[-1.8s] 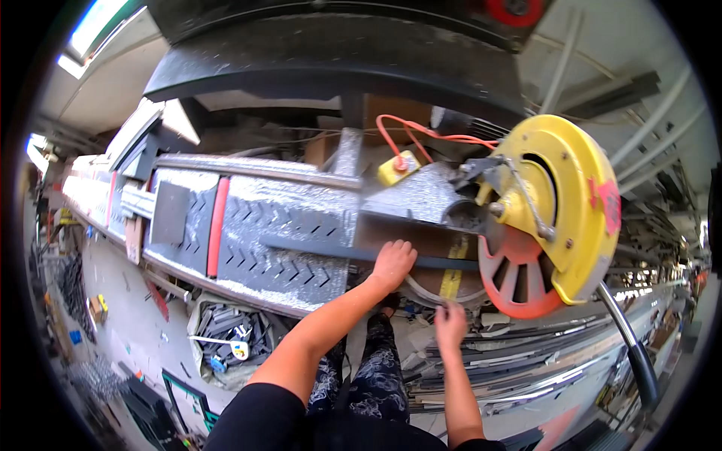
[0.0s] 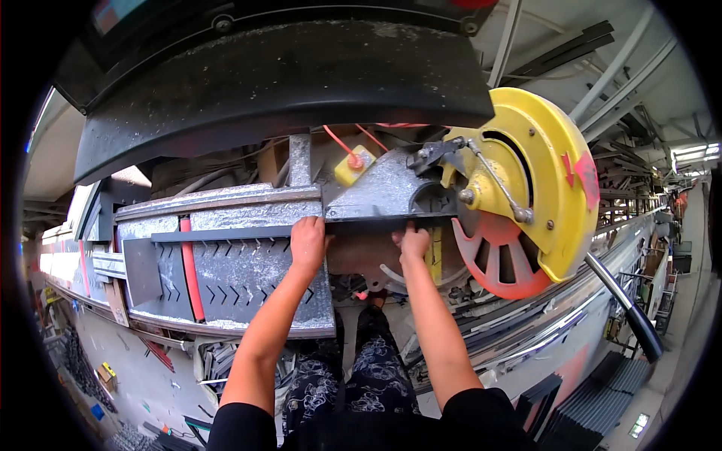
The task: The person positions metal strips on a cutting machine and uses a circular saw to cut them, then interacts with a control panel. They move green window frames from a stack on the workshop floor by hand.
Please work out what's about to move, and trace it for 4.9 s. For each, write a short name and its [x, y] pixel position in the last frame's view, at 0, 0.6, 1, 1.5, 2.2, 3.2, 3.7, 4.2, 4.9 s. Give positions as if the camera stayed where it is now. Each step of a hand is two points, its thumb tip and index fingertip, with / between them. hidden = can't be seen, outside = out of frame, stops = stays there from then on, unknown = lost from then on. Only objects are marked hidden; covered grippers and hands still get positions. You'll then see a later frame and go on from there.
dark gray metal strip: [307, 230] [297, 221] [288, 218] [280, 221] [273, 220] [270, 223] [271, 224] [273, 223] [283, 230]
yellow circular saw head with handle: [528, 186] [528, 186] [521, 206] [477, 224] [444, 215] [441, 218] [440, 221] [441, 221] [511, 205]
left hand: [329, 240]/[322, 222] [334, 233]/[326, 224] [342, 230]/[332, 221] [334, 232]/[325, 223] [320, 229]/[311, 221] [321, 229]/[311, 223] [323, 230]/[313, 223] [321, 230]/[312, 224] [329, 242]/[322, 236]
right hand: [410, 219]/[404, 228] [659, 342]/[682, 312] [556, 367]/[580, 326] [480, 356]/[489, 352] [464, 349]/[470, 349] [461, 345]/[468, 346] [461, 346]/[470, 348] [462, 347]/[470, 351] [556, 359]/[572, 332]

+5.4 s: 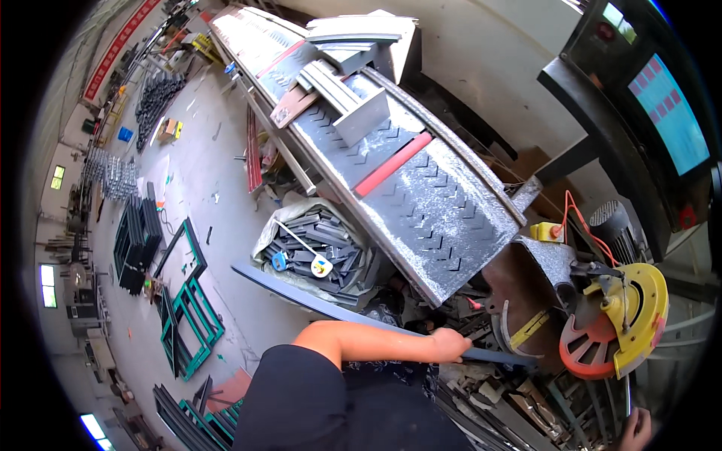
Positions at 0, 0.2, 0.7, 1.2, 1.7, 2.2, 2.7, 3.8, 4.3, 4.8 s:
dark gray metal strip: [378, 326] [352, 281] [331, 244] [337, 241] [337, 239] [332, 233] stops
dark gray metal strip: hidden hidden hidden hidden hidden [521, 320] [503, 271] [498, 237] [495, 225] [488, 224]
yellow circular saw head with handle: [630, 319] [630, 319] [630, 319] [630, 319] [630, 319] [630, 319] [630, 319] [630, 319] [630, 319] [613, 327]
left hand: [455, 361]/[457, 346] [399, 322]/[401, 307] [352, 252]/[351, 251] [363, 262]/[366, 254] [386, 267]/[390, 261] [487, 318]/[499, 310] [467, 231]/[470, 229] [496, 249]/[502, 239] [494, 243]/[497, 233] [498, 247]/[499, 238]
right hand: [636, 409]/[638, 409] [637, 408]/[638, 409] [641, 411]/[640, 413] [636, 430]/[638, 423] [570, 376]/[570, 377] [547, 351]/[546, 352] [492, 265]/[493, 263] [518, 265]/[512, 267] [602, 378]/[604, 374] [593, 428]/[617, 413]

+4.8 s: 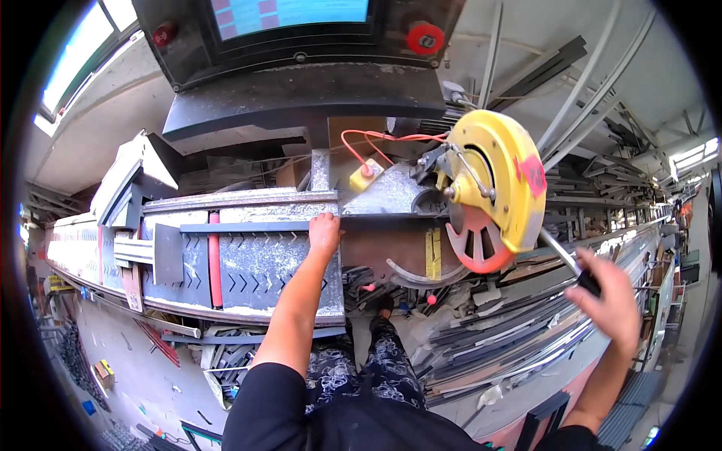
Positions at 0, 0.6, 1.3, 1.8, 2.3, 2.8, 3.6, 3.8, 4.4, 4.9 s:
dark gray metal strip: [316, 225] [310, 223] [312, 226] [312, 228] [307, 226] [288, 221] [294, 223] [292, 222] [298, 224] [309, 271]
yellow circular saw head with handle: [496, 186] [486, 218] [482, 227] [481, 228] [458, 230] [436, 224] [440, 228] [437, 230] [477, 209] [495, 173]
left hand: [341, 232]/[335, 225] [348, 232]/[344, 225] [345, 232]/[340, 225] [344, 234]/[340, 226] [338, 232]/[335, 222] [332, 230]/[326, 222] [333, 231]/[328, 224] [333, 230]/[328, 222] [334, 232]/[329, 223] [345, 290]/[343, 278]
right hand: [566, 297]/[580, 256] [491, 336]/[496, 337] [484, 339]/[490, 340] [479, 338]/[484, 341] [470, 334]/[475, 338] [456, 328]/[463, 331] [461, 332]/[466, 335] [456, 328]/[462, 332] [529, 330]/[531, 319] [569, 271]/[587, 246]

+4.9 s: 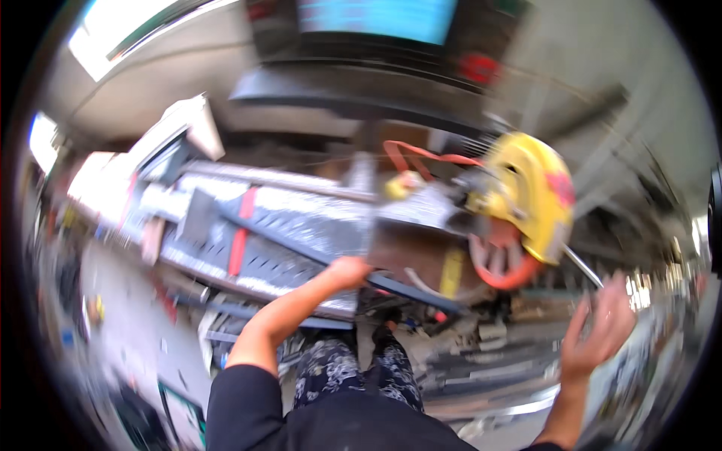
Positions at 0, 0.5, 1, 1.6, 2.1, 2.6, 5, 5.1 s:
dark gray metal strip: [333, 263] [261, 345] [233, 315] [238, 311] [253, 325] [262, 318] stops
left hand: [364, 286]/[366, 275] [349, 366]/[343, 356] [315, 369]/[307, 367] [293, 345]/[288, 345] [304, 326]/[307, 333] [275, 329]/[271, 327] [281, 207]/[282, 204] [280, 207]/[282, 203]
right hand: [577, 299]/[596, 277] [397, 372]/[404, 359] [317, 325]/[323, 315] [326, 328]/[321, 320] [356, 336]/[349, 327] [510, 274]/[514, 269] [385, 285]/[387, 280] [387, 287]/[389, 282]

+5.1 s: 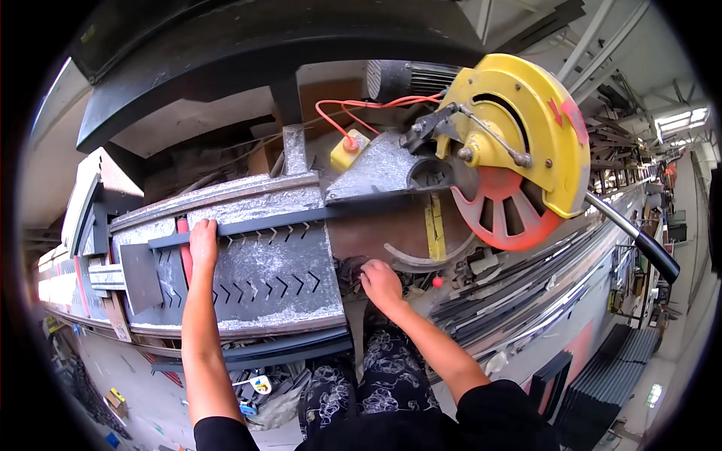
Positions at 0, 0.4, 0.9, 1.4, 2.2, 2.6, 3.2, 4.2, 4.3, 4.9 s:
dark gray metal strip: [310, 214] [310, 234] [398, 335] [500, 306] [521, 317] [497, 335] [488, 320] [471, 246] [469, 251] [492, 278]
left hand: [213, 234]/[213, 229] [220, 267]/[216, 258] [325, 364]/[311, 353] [421, 355]/[405, 350] [463, 358]/[456, 346] [424, 346]/[419, 337] [418, 342]/[413, 335] [401, 366]/[382, 346] [398, 365]/[380, 345] [400, 360]/[383, 344]
right hand: [364, 275]/[364, 269] [358, 299]/[359, 296] [342, 349]/[337, 346] [467, 312]/[463, 311] [492, 325]/[489, 327] [475, 345]/[473, 349] [470, 325]/[467, 330] [459, 282]/[462, 275] [457, 282]/[460, 276] [463, 328]/[464, 332]

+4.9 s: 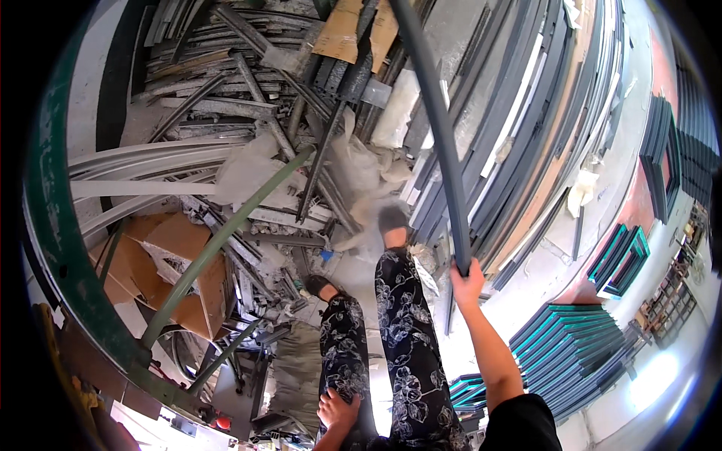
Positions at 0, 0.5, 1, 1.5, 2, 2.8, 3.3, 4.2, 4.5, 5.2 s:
dark gray metal strip: [440, 124] [442, 111] [423, 90] [423, 90] [423, 90] [423, 90] [423, 90] [423, 90] [423, 90] hidden
long dark metal strip: hidden hidden [369, 64] [386, 62] [396, 41] hidden hidden hidden hidden hidden
left hand: [359, 398]/[328, 392] [359, 398]/[329, 395] [367, 396]/[333, 388] [374, 399]/[339, 388] [373, 397]/[342, 394] [364, 381]/[350, 374] unknown
right hand: [454, 265]/[463, 265] [443, 224]/[453, 220] [372, 117]/[376, 115] [368, 88]/[374, 90] [362, 85]/[372, 88] [663, 211]/[656, 217] unknown

